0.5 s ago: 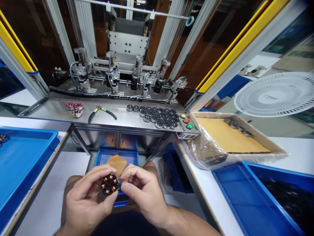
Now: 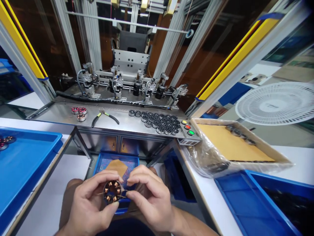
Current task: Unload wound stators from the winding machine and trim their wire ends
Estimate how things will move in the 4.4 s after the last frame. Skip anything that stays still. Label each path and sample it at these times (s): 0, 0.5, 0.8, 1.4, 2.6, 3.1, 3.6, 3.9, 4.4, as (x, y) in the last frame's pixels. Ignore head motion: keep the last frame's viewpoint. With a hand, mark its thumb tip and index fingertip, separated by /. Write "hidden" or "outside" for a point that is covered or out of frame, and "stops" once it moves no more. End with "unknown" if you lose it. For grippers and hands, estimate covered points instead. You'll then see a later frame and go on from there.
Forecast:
copper-wound stator: (112, 192) (114, 190) (117, 192) (128, 190) (123, 179) (121, 181) (120, 186) (117, 186) (120, 187)
left hand: (114, 195)/(118, 179) (115, 192)/(115, 178) (124, 199)/(122, 179) (134, 203)/(135, 179) (114, 185)/(126, 173) (104, 196)/(109, 179) (115, 189)/(122, 179) (121, 198)/(114, 180) (121, 200)/(112, 181)
right hand: (128, 193)/(126, 187) (129, 199)/(123, 203) (130, 210)/(127, 185) (138, 203)/(135, 200) (136, 182)/(133, 189) (133, 175)/(132, 187) (132, 189)/(127, 191) (131, 181)/(129, 192) (126, 178)/(127, 190)

